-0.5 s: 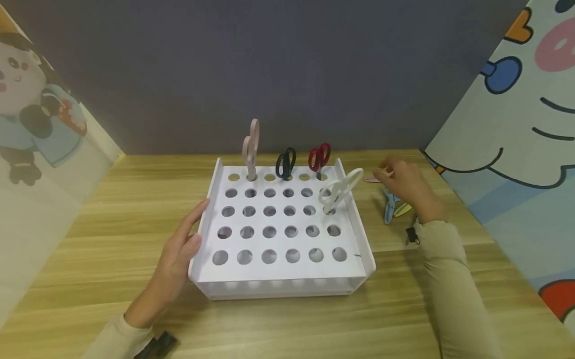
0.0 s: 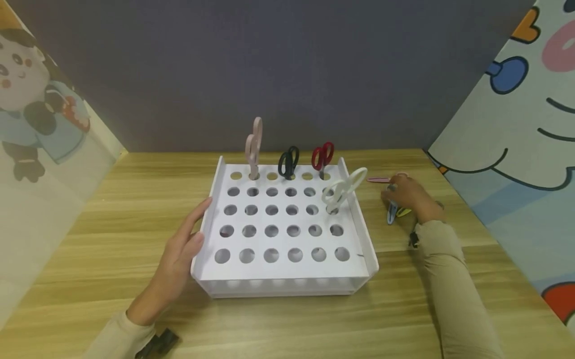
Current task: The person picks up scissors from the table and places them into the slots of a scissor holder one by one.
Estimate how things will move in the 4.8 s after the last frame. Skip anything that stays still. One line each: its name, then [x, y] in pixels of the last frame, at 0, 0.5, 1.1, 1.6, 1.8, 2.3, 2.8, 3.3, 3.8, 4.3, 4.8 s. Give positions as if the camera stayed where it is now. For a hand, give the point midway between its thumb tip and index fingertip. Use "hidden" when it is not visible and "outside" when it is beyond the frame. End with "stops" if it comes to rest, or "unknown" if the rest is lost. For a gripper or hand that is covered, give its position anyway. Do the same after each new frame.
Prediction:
light blue scissors: [392, 210] [391, 210] [392, 210] [389, 211] [389, 211] [386, 211] [388, 178] [386, 156] [386, 144] [385, 138] [338, 155]
right hand: [391, 187] [393, 191] [392, 192] [390, 193] [389, 193] [384, 191] [400, 157] [405, 136] [404, 123] [412, 118] [359, 139]

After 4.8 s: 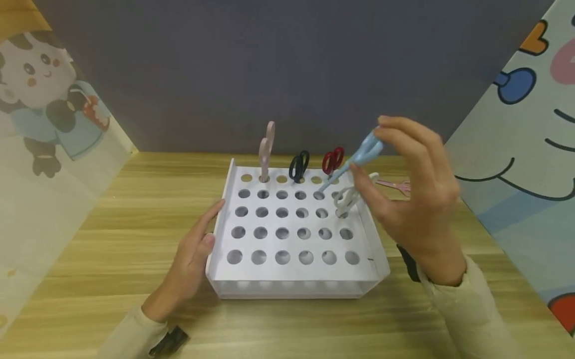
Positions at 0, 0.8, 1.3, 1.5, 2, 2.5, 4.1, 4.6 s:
light blue scissors: [353, 161] [301, 193] [299, 198] [297, 199] [303, 207] stops
dark blue scissors: [444, 216] [444, 216] [444, 216] [444, 216] [444, 216] hidden [429, 221] [428, 220]
right hand: [372, 146] [302, 184] [309, 211] [310, 217] [323, 226] [371, 228] [438, 207] [437, 205]

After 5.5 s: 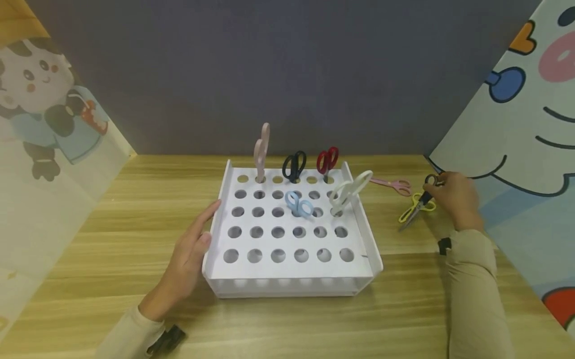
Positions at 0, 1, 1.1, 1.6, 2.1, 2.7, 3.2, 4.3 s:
dark blue scissors: [424, 199] [421, 170] [420, 168] [416, 156] [407, 148] [384, 136] [331, 142] [254, 204]
right hand: [436, 184] [440, 151] [439, 150] [438, 140] [432, 131] [410, 116] [341, 127] [259, 204]

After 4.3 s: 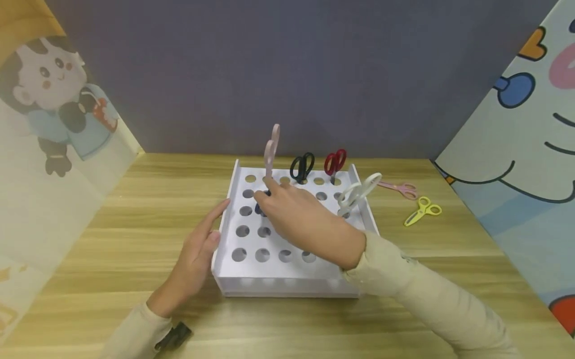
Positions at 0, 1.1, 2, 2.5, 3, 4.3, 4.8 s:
yellow scissors: [421, 210] [421, 210] [421, 210] [421, 210] [418, 213] [412, 210] [410, 190]
right hand: [267, 203] [352, 194] [404, 151] [421, 161] [428, 206] [418, 201] [417, 174]

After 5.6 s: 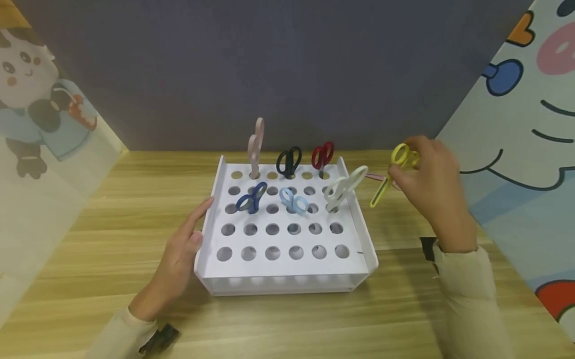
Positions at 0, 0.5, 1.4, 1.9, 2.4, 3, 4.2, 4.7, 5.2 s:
yellow scissors: [391, 174] [380, 193] [337, 246] [342, 241] [342, 246] [347, 249] stops
small pink scissors: [378, 177] [378, 177] [378, 177] [378, 177] [378, 177] [378, 177] [387, 180] [389, 184] [390, 185]
right hand: [405, 155] [396, 175] [341, 242] [350, 234] [355, 252] [381, 185] [400, 183] [404, 189] [409, 189]

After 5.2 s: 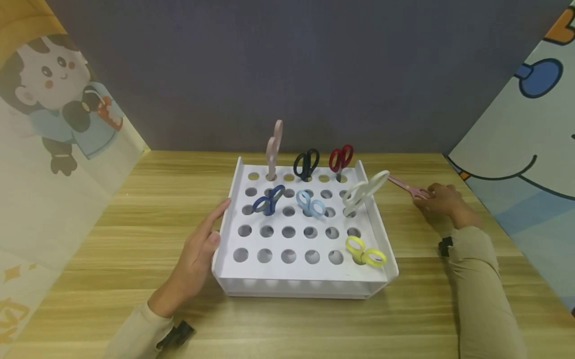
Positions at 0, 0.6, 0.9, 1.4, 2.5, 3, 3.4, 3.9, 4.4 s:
small pink scissors: [411, 189] [411, 189] [409, 186] [407, 175] [402, 155] [404, 151] [406, 159] [356, 205] [292, 238]
right hand: [431, 195] [421, 197] [418, 188] [415, 175] [417, 155] [426, 151] [432, 156] [382, 206] [301, 233]

